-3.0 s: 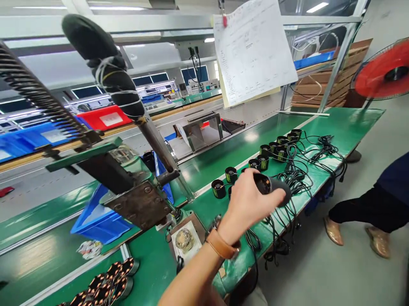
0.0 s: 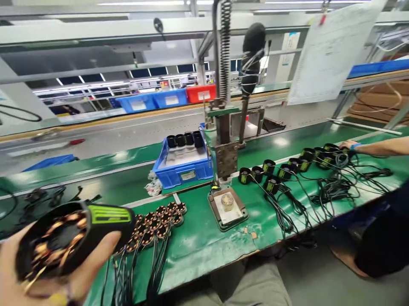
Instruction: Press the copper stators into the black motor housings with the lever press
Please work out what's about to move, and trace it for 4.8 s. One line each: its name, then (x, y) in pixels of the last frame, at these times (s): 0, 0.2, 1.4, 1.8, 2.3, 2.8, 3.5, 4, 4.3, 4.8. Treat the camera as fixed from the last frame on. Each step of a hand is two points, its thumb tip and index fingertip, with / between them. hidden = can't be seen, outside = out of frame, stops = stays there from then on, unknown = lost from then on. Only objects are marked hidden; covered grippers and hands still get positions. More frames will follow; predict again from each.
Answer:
black motor housing with copper stator and cable: hidden (156, 204) (226, 192) (227, 194) (226, 192) (225, 190) (224, 191) (225, 188) (223, 191) (234, 196)
press lever with black wrapped handle: (252, 58) (252, 58) hidden hidden hidden hidden (281, 199) (293, 188) (278, 72) (245, 62)

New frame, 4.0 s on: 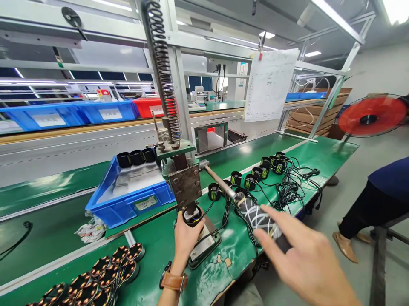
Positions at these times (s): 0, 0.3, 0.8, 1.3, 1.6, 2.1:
black motor housing with copper stator and cable: (192, 216) (190, 220) (203, 223) (225, 205) (223, 201) (222, 190)
press lever with black wrapped handle: (257, 218) (229, 96) (197, 83) stops
left hand: (202, 218)/(191, 212) (200, 223)/(188, 216) (217, 228)/(202, 214) (231, 209)/(222, 200) (226, 204)/(213, 196) (227, 190)/(213, 187)
right hand: (260, 227)/(261, 205) (239, 106)/(252, 94) (222, 211)/(223, 210) (259, 238)/(261, 232) (248, 228)/(256, 223) (259, 217)/(256, 210)

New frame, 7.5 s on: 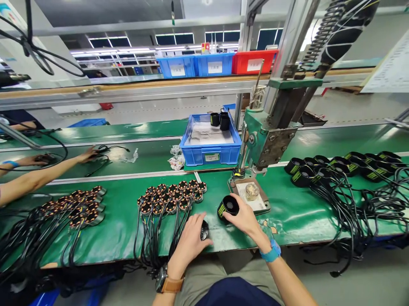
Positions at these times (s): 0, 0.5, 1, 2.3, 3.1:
empty black motor housing: (203, 229) (198, 217) hidden (198, 217) (198, 217)
empty black motor housing: (215, 119) (215, 119) (215, 119) (197, 161) (208, 176)
empty black motor housing: (224, 122) (224, 122) (219, 116) (221, 152) (221, 184)
left hand: (207, 237)/(207, 214) (195, 220)/(198, 205) unknown
right hand: (225, 211)/(229, 193) (215, 183)/(222, 168) (215, 119)/(220, 116) (216, 152)/(218, 156) (217, 182)/(221, 179)

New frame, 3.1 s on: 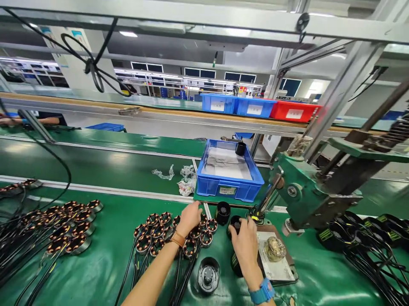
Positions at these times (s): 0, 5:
long aluminium bar: (206, 207) (170, 176)
left hand: (201, 210)/(203, 206) (136, 220)/(141, 219)
right hand: (233, 224)/(237, 220) (157, 199)/(160, 206)

